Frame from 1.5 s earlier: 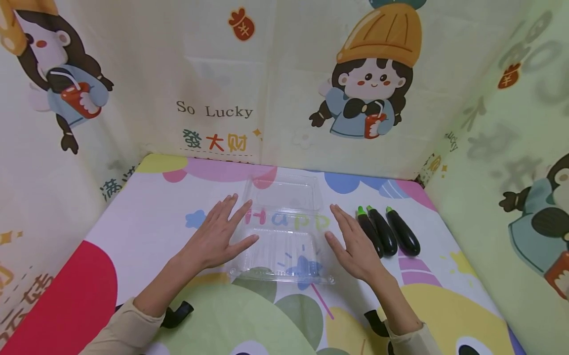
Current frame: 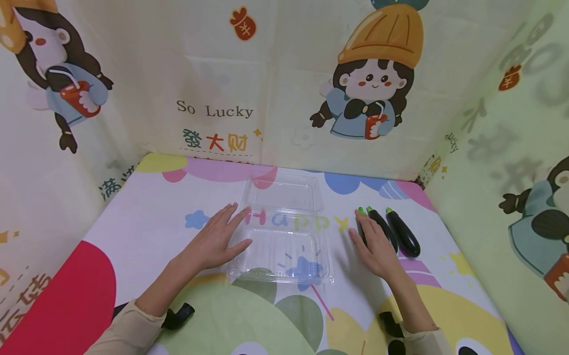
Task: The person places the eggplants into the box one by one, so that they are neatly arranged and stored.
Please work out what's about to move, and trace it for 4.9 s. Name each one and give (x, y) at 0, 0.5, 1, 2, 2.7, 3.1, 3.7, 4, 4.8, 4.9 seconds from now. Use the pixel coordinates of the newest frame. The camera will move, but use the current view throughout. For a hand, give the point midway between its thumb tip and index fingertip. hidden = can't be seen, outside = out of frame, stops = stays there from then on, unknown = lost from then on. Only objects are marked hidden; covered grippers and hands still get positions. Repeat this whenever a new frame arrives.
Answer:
dark purple eggplant: (364, 229) (364, 229) (368, 231) (366, 230) (364, 231) (363, 232) (359, 229) (357, 226) (349, 224) (348, 224)
right hand: (355, 223) (363, 223) (363, 229) (365, 236) (362, 236) (362, 236) (360, 232) (356, 230) (349, 229) (348, 229)

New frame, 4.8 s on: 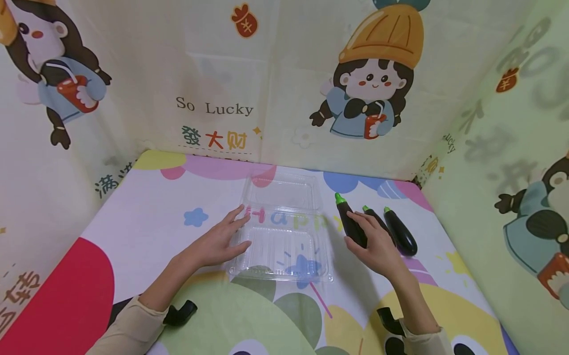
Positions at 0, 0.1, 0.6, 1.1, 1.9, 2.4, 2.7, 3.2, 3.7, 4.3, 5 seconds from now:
dark purple eggplant: (351, 223) (350, 223) (347, 221) (341, 221) (331, 223) (327, 224) (323, 224) (316, 225) (307, 227) (301, 229) (295, 234)
right hand: (348, 228) (347, 228) (344, 227) (337, 227) (331, 227) (328, 228) (325, 229) (318, 230) (310, 233) (304, 236) (297, 240)

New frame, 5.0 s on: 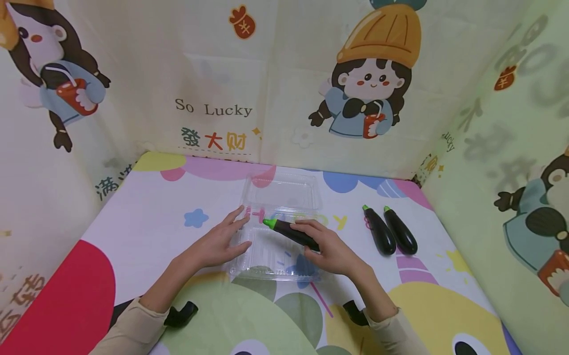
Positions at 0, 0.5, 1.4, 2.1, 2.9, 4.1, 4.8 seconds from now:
dark purple eggplant: (294, 234) (290, 234) (287, 236) (285, 238) (285, 248) stops
right hand: (297, 240) (292, 242) (290, 242) (290, 241) (292, 240) (309, 236) (319, 235)

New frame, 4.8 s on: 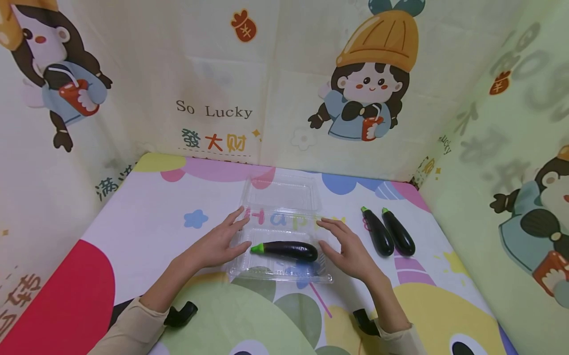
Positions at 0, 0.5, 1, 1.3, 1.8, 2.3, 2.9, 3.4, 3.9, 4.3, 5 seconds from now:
right hand: (319, 236) (325, 235) (330, 233) (334, 232) (341, 231) (347, 230) (352, 228) (358, 227) (367, 228) (373, 228) (378, 231)

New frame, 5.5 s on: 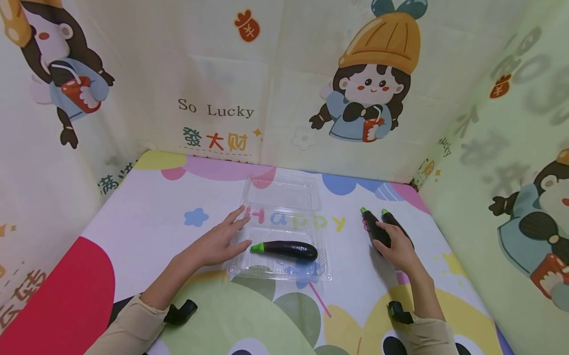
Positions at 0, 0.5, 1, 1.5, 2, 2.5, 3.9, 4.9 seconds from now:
dark purple eggplant: (377, 231) (376, 232) (373, 227) (372, 223) (368, 223) (355, 220) (340, 221) (324, 219)
right hand: (378, 235) (379, 236) (377, 232) (372, 229) (366, 227) (356, 225) (340, 226) (329, 226)

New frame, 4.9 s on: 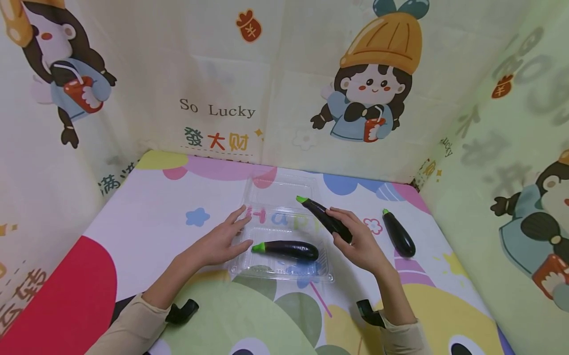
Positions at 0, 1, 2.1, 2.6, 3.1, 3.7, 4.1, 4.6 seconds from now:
dark purple eggplant: (327, 219) (313, 222) (295, 228) (292, 230) (286, 232) stops
right hand: (331, 226) (319, 230) (301, 236) (297, 237) (294, 242) (295, 241) (301, 237) (313, 234)

